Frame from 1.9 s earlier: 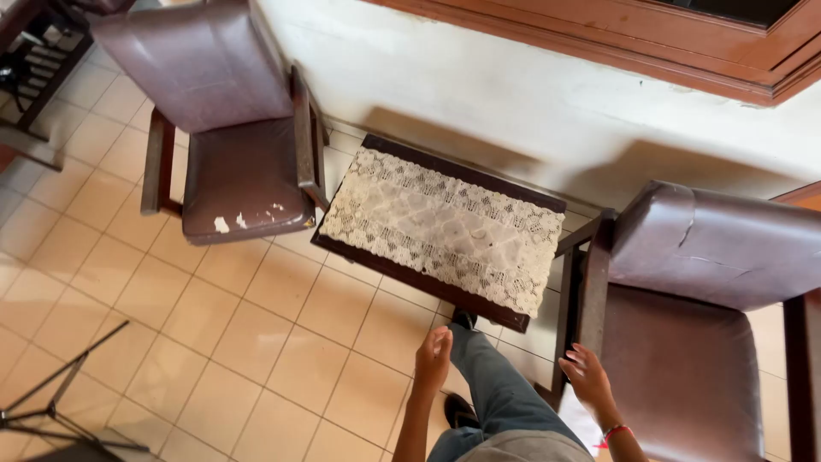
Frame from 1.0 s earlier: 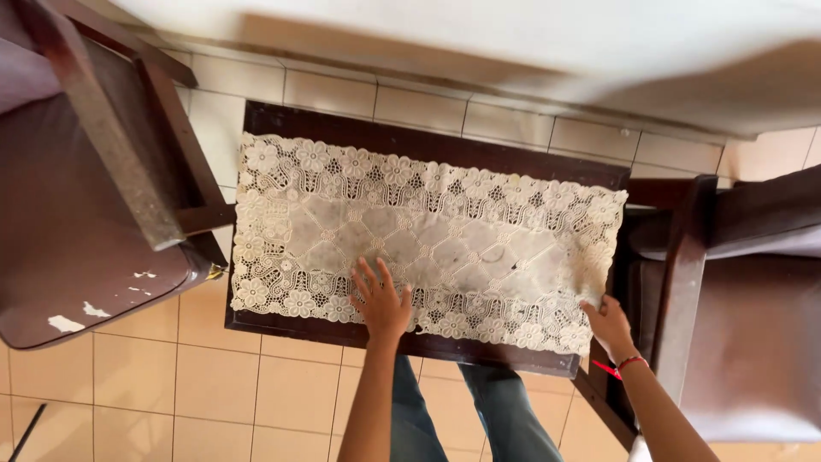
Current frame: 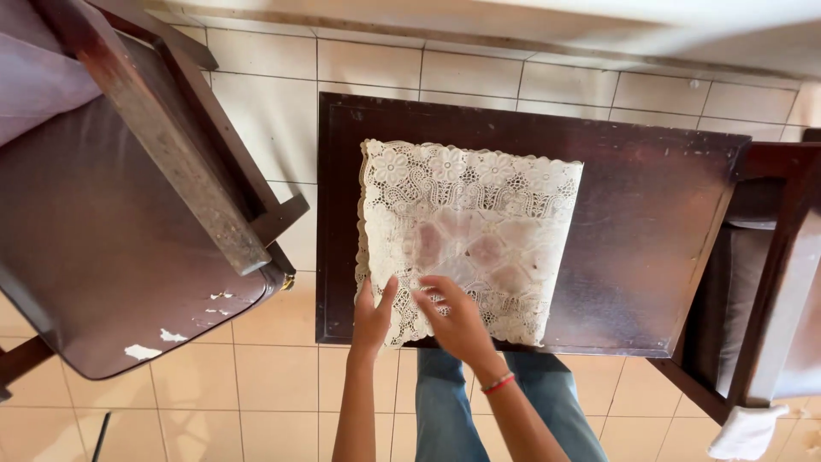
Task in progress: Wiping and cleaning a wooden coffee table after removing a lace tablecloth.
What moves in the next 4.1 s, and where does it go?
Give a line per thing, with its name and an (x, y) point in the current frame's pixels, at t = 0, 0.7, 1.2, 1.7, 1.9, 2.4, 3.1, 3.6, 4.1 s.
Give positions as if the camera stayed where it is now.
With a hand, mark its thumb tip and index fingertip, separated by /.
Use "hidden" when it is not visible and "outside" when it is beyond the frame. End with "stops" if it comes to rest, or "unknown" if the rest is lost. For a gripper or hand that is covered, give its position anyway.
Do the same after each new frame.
cream lace tablecloth: (467, 244) (466, 271) outside outside outside outside outside outside (763, 314)
left hand: (391, 278)/(392, 266) (395, 297)/(357, 281) (505, 405)/(463, 370) outside outside outside outside (707, 343)/(687, 339) (754, 312)/(697, 287)
right hand: (418, 297)/(424, 281) (540, 304)/(541, 291) outside outside outside outside outside outside (820, 323)/(814, 316)

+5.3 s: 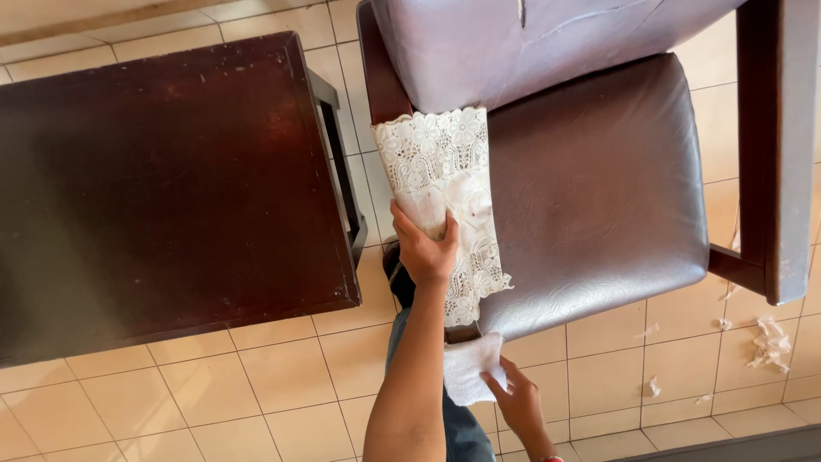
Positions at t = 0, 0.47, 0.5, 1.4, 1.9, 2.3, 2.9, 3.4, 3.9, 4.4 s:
cream lace tablecloth: (445, 212) (425, 216) (503, 105) stops
white cleaning cloth: (472, 370) (504, 344) (501, 344) outside outside outside outside outside (109, 230) (213, 215)
left hand: (451, 215)/(390, 200) (427, 220)/(358, 213) (421, 235)/(356, 223) outside unknown
right hand: (484, 377)/(502, 356) (512, 414)/(518, 402) (515, 426)/(521, 414) outside unknown

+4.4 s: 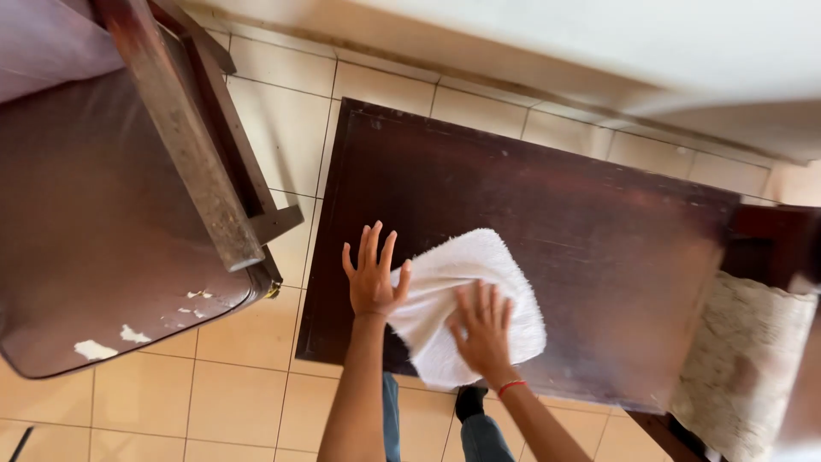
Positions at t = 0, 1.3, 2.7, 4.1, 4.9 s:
white cleaning cloth: (467, 305) (499, 230) (481, 205) (466, 193) (416, 210)
left hand: (404, 261)/(390, 235) (400, 235)/(384, 203) (394, 230)/(373, 202) (395, 228)/(372, 201) (356, 268)/(336, 242)
right hand: (449, 319)/(459, 285) (458, 225)/(493, 191) (442, 201)/(472, 168) (416, 193)/(440, 156) (371, 235)/(378, 190)

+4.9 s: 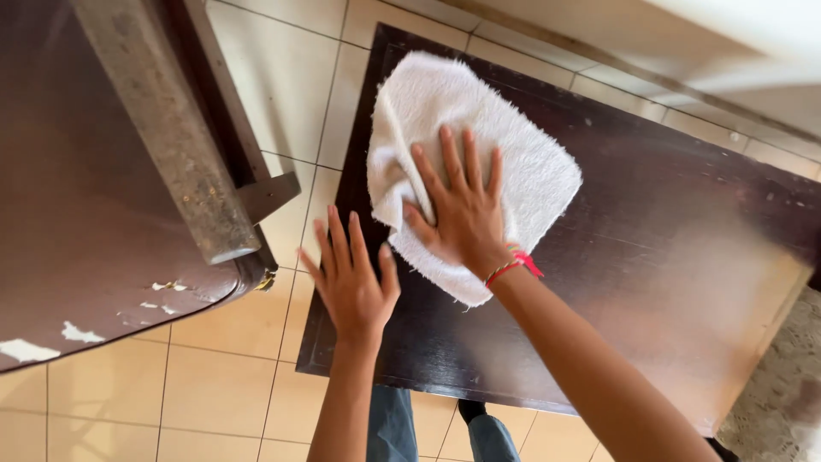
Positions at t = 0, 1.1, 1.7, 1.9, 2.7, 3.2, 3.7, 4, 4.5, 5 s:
white cleaning cloth: (467, 173) (459, 193) (479, 203) (459, 154) (461, 124) (431, 154) (421, 192) (445, 162) (437, 181) (464, 145)
left hand: (385, 246)/(361, 212) (383, 243)/(340, 208) (381, 241)/(340, 207) (381, 242)/(337, 210) (379, 235)/(335, 202) (379, 241)/(339, 206) (385, 240)/(344, 211) (386, 238)/(341, 204) (370, 227)/(340, 195) (369, 235)/(338, 201)
right hand: (406, 205)/(417, 145) (396, 221)/(409, 160) (429, 202)/(450, 147) (408, 157)/(433, 107) (398, 105)/(414, 53) (366, 188)/(365, 129) (371, 234)/(354, 186) (388, 161)/(413, 109) (398, 218)/(385, 166) (415, 131)/(434, 78)

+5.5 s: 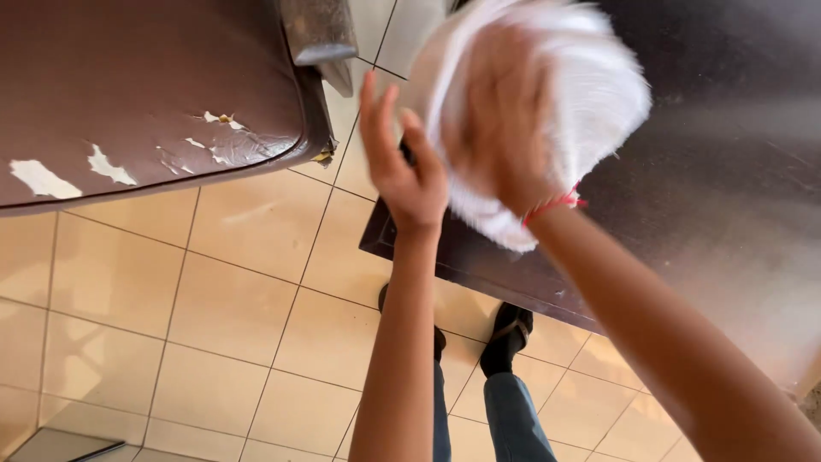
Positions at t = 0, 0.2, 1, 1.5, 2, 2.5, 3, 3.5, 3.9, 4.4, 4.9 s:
white cleaning cloth: (523, 115) (478, 137) (525, 180) (590, 114) (614, 39) outside (668, 73) (690, 137) (646, 95) (722, 22) (688, 62)
left hand: (404, 116)/(382, 83) (332, 198)/(321, 176) (442, 230)/(426, 200) (511, 98)/(475, 46) (541, 57)/(485, 2) (546, 60)/outside (546, 56)/outside (553, 59)/outside (554, 61)/outside (553, 58)/outside (555, 52)/outside
right hand: (450, 109)/(487, 41) (414, 114)/(453, 49) (498, 160)/(544, 118) (519, 137)/(515, 63) (570, 5)/outside outside (583, 96)/(612, 7) (614, 157)/(643, 86) (577, 112)/(591, 36) (637, 26)/outside (623, 51)/outside

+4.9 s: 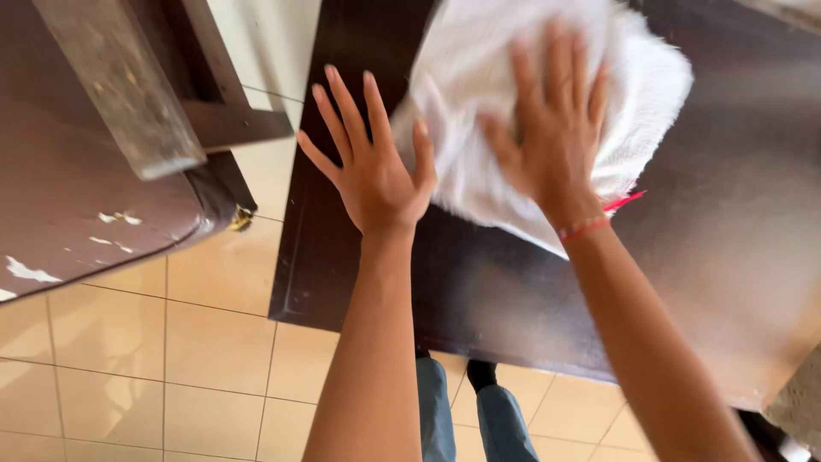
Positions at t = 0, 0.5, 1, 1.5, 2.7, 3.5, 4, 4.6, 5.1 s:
white cleaning cloth: (541, 115) (468, 218) (522, 290) (586, 237) (580, 85) (613, 137) (609, 155) (612, 163) (628, 160)
left hand: (418, 125)/(366, 80) (361, 229)/(350, 195) (412, 307)/(388, 279) (460, 261)/(451, 227) (509, 137)/(469, 81) (496, 137)/(477, 72) (492, 139)/(475, 73) (500, 132)/(477, 74) (508, 129)/(476, 75)
right hand: (483, 112)/(520, 40) (426, 202)/(458, 159) (467, 305)/(483, 259) (548, 213)/(594, 167) (523, 82)/(543, 5) (538, 151)/(574, 87) (532, 178)/(556, 120) (532, 187)/(550, 120) (548, 175)/(580, 111)

